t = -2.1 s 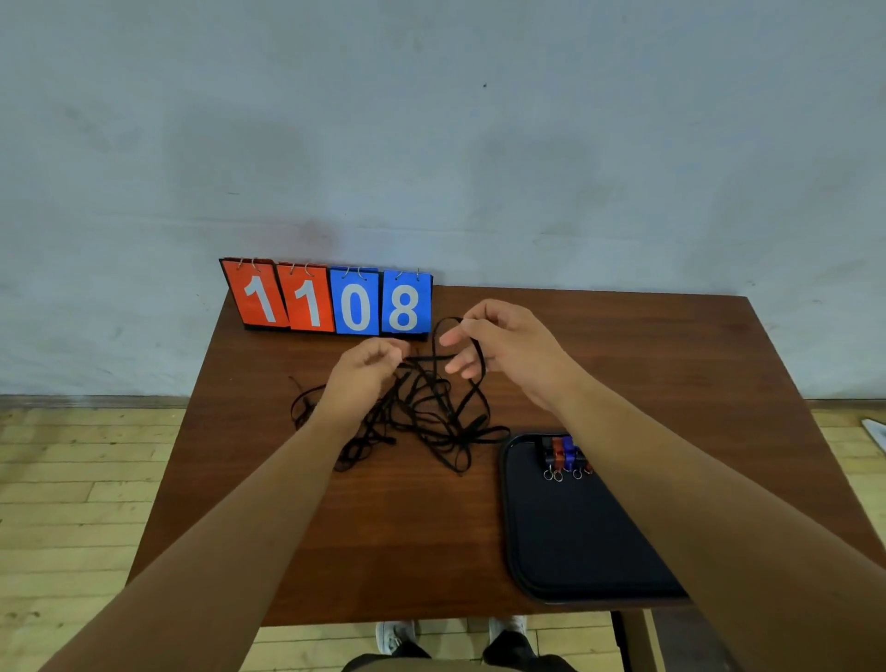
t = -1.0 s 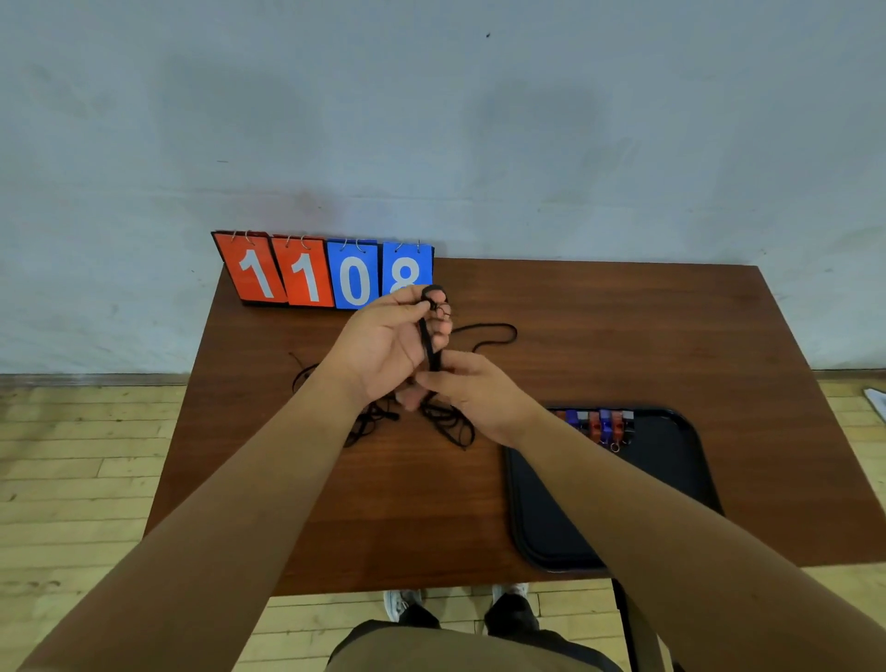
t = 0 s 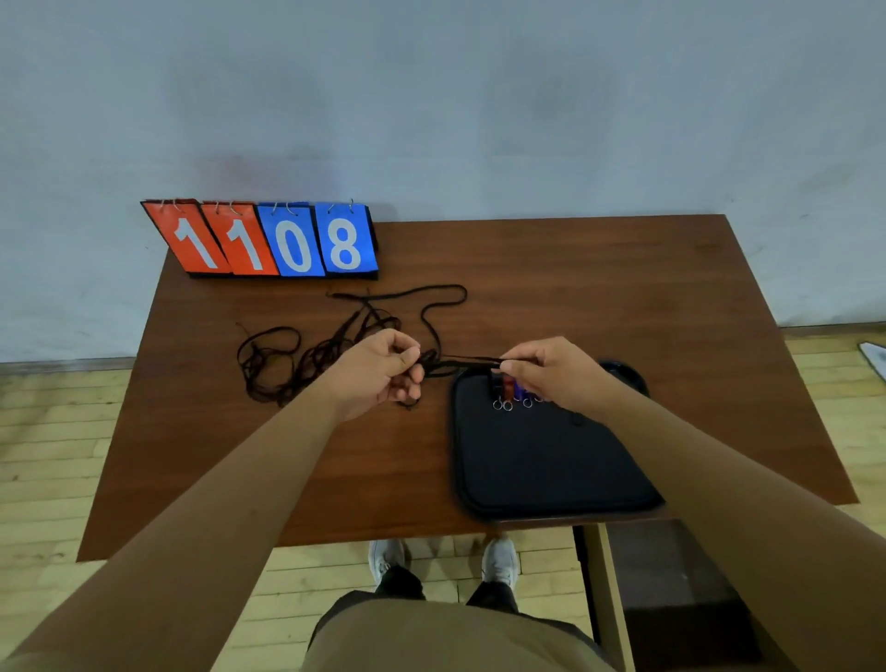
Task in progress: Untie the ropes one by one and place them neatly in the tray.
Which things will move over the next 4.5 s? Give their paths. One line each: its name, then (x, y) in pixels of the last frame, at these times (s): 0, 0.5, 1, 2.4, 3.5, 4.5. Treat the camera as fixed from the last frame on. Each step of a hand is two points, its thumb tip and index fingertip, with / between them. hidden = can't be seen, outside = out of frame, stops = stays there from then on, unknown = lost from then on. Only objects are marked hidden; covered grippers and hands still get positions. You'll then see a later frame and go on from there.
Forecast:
black lanyard rope: (464, 362) (565, 411) (574, 408) (554, 414) stops
black lanyard rope: (400, 367) (400, 367) (400, 367) (415, 368) (366, 300) (370, 219)
black lanyard rope: hidden (375, 337) (375, 337) (375, 337) (331, 321) (289, 220)
left hand: (414, 352)/(422, 357) (462, 397)/(465, 409) (466, 408)/(472, 409) (385, 360)/(387, 358) (309, 292)/(316, 300) (222, 215)/(239, 218)
right hand: (506, 361)/(497, 372) (617, 402)/(608, 407) (635, 405)/(630, 403) (453, 360)/(451, 348) (394, 316)/(393, 290) (419, 216)/(414, 226)

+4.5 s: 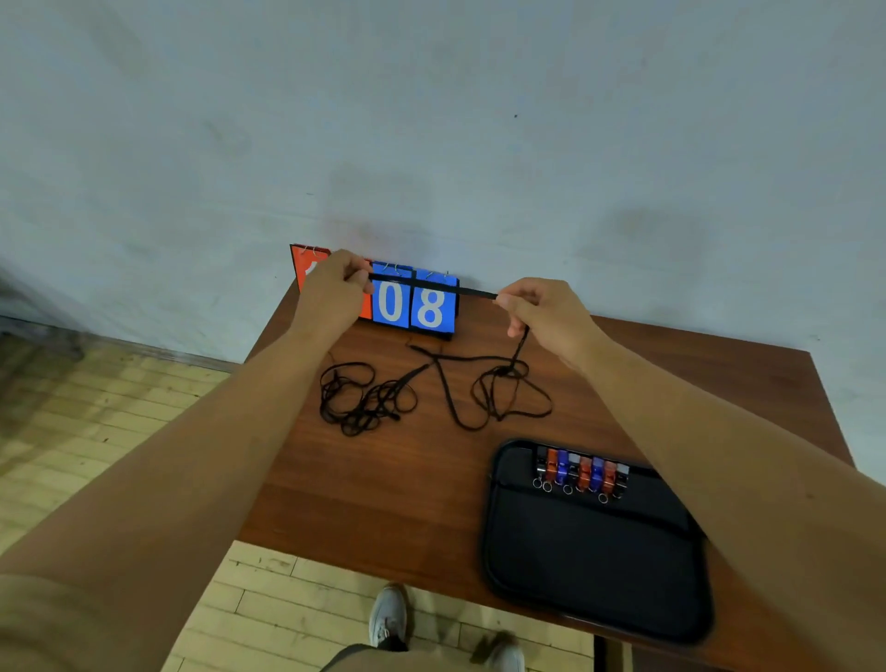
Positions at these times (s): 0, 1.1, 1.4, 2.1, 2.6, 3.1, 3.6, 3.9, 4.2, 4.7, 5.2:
black lanyard rope: (464, 291) (448, 318) (450, 339) (445, 340) (496, 347) (528, 382) (499, 372) (494, 373) (496, 363) (542, 361) (569, 381)
black lanyard rope: (408, 281) (410, 305) (419, 362) (394, 334) (380, 383) (401, 456) stops
left hand: (359, 268)/(369, 272) (375, 283)/(379, 312) (437, 316)/(441, 307) (355, 325)/(362, 347) (337, 393)/(332, 408) (429, 371)/(411, 352) (470, 353)/(471, 371) (458, 338)/(463, 353) (468, 335)/(465, 335) (529, 342)/(531, 360) (560, 334)/(564, 353)
right hand: (504, 296)/(498, 303) (481, 328)/(473, 327) (448, 326)/(442, 323) (474, 325)/(474, 342) (548, 321)/(540, 325) (517, 340)/(508, 348) (514, 355)/(514, 373) (508, 378)/(505, 398) (511, 374)/(500, 388) (536, 351)/(534, 353) (573, 361)/(555, 347)

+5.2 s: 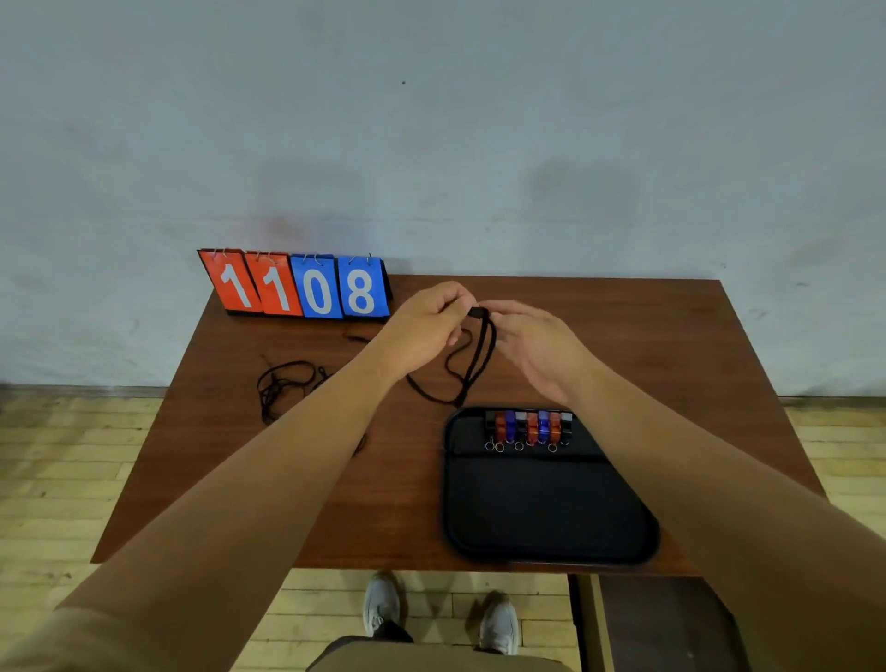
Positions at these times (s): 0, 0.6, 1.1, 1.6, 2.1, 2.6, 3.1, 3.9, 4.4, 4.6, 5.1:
black lanyard rope: (482, 339) (514, 391) (548, 465) (548, 466) (544, 463) stops
black lanyard rope: (348, 446) (348, 446) (348, 446) (348, 446) (348, 446) (348, 446) (348, 446) (343, 406) (383, 351) (437, 377) (533, 460)
left hand: (469, 296)/(477, 315) (439, 366)/(452, 373) (454, 459)/(461, 458) (458, 465)/(459, 461) (460, 460)/(453, 455) (423, 421)/(411, 419) (326, 454)/(320, 447) (312, 425)/(315, 428) (339, 378)/(345, 390) (379, 390)/(371, 411) (443, 449)/(445, 451)
right hand: (489, 321)/(473, 311) (551, 394)/(545, 406) (624, 467)/(612, 467) (630, 471)/(629, 474) (628, 469)/(624, 463) (572, 421)/(573, 409) (393, 426)/(395, 413) (374, 403)/(380, 405) (425, 333)/(427, 340) (489, 360)/(490, 367) (611, 456)/(606, 458)

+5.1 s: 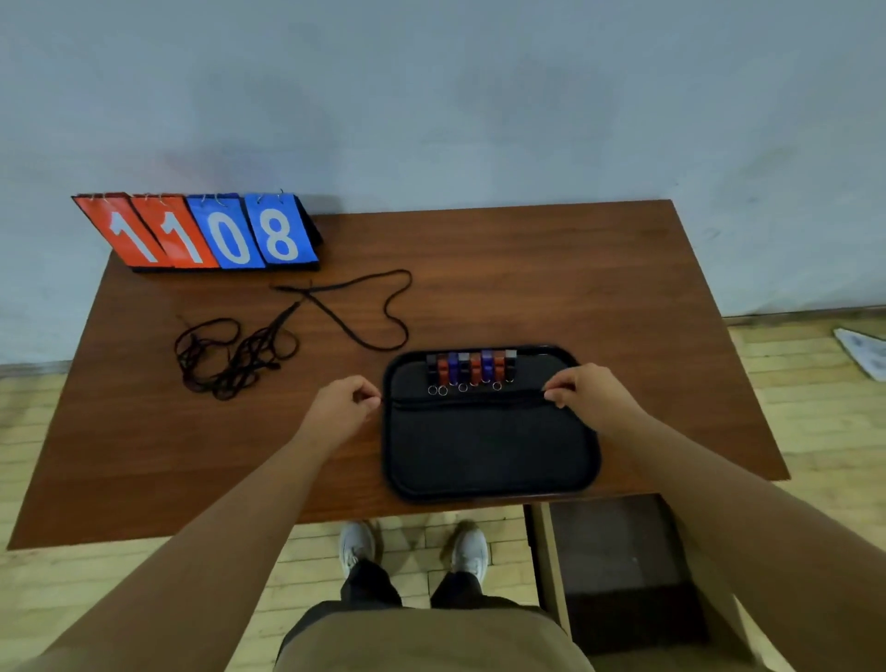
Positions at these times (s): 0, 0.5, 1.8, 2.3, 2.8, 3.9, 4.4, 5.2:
black lanyard rope: (468, 402) (491, 414) stops
black lanyard rope: (364, 305) (364, 305) (364, 305) (364, 305) (331, 296) (300, 244) (392, 316) (486, 433)
left hand: (376, 399)/(378, 401) (403, 424)/(403, 417) (282, 363)/(276, 358) (243, 353)/(242, 350) (282, 299)/(282, 282) (243, 231)/(249, 230) (327, 324)/(327, 327) (395, 440)/(396, 441)
right hand: (550, 391)/(546, 393) (590, 409)/(589, 410) (436, 339)/(437, 328) (349, 333)/(361, 319) (315, 314)/(325, 282) (292, 243)/(292, 250) (426, 307)/(422, 315) (584, 427)/(571, 427)

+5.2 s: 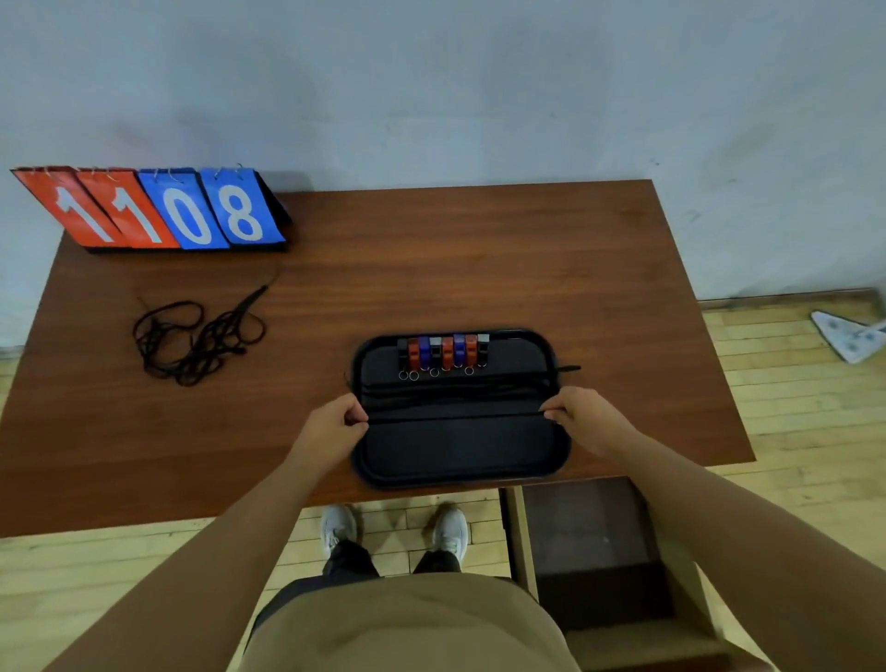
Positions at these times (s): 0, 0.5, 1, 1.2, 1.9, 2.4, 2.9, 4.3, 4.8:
black lanyard rope: (224, 333) (224, 333) (224, 333) (224, 333) (224, 333) (224, 333) (235, 329) (274, 339) (289, 302)
left hand: (361, 426)/(361, 427) (369, 419)/(371, 416) (365, 418)/(366, 414) (364, 418)/(361, 407) (219, 351)/(217, 342) (199, 326)/(199, 316) (202, 338)/(202, 332) (232, 290)/(241, 292) (184, 249)/(238, 279)
right hand: (552, 411)/(540, 411) (561, 411)/(560, 412) (552, 409)/(551, 405) (551, 409)/(550, 402) (357, 330)/(369, 314) (257, 315)/(270, 296) (272, 311)/(273, 312) (292, 297)/(284, 293) (249, 285)/(253, 292)

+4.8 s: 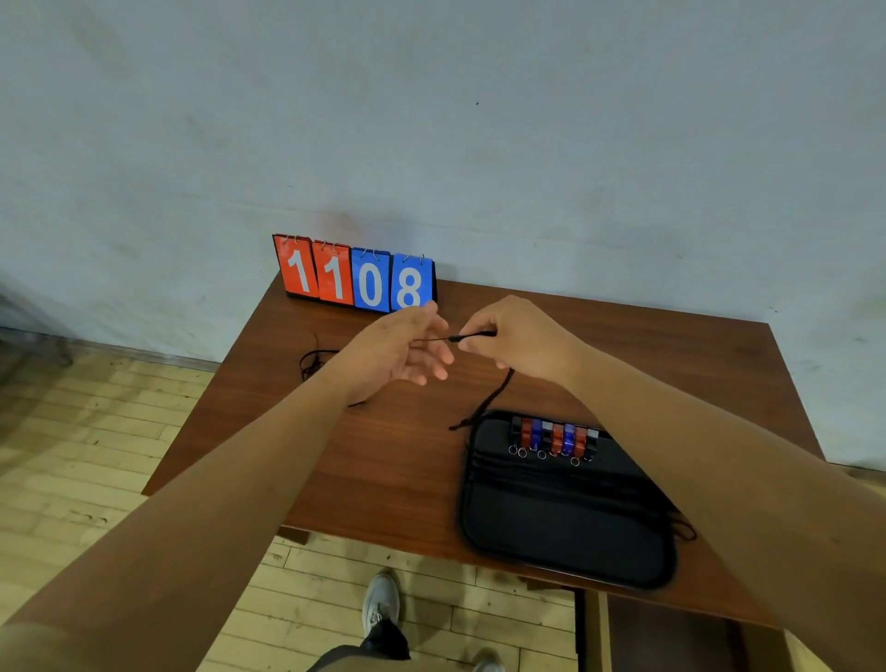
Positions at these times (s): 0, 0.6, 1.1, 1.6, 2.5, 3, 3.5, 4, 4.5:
black lanyard rope: (491, 358) (490, 353) (500, 397) (562, 486) (572, 512) (567, 501) (556, 501) hidden hidden
black lanyard rope: (317, 364) (317, 364) (317, 364) (317, 364) (317, 364) (317, 364) (317, 364) (317, 364) (344, 386)
left hand: (438, 308)/(449, 334) (461, 347)/(462, 356) (422, 386)/(421, 391) (459, 466)/(466, 464) (477, 493)/(481, 491) (472, 481)/(472, 469) (408, 423)/(402, 413) (315, 385)/(316, 380) (326, 399)/(330, 386)
right hand: (463, 340)/(459, 346) (477, 355)/(472, 358) (558, 403)/(552, 403) (660, 512)/(646, 508) (674, 529)/(667, 527) (667, 527)/(664, 515) (605, 453)/(607, 441) (417, 390)/(425, 377) (360, 394)/(363, 381)

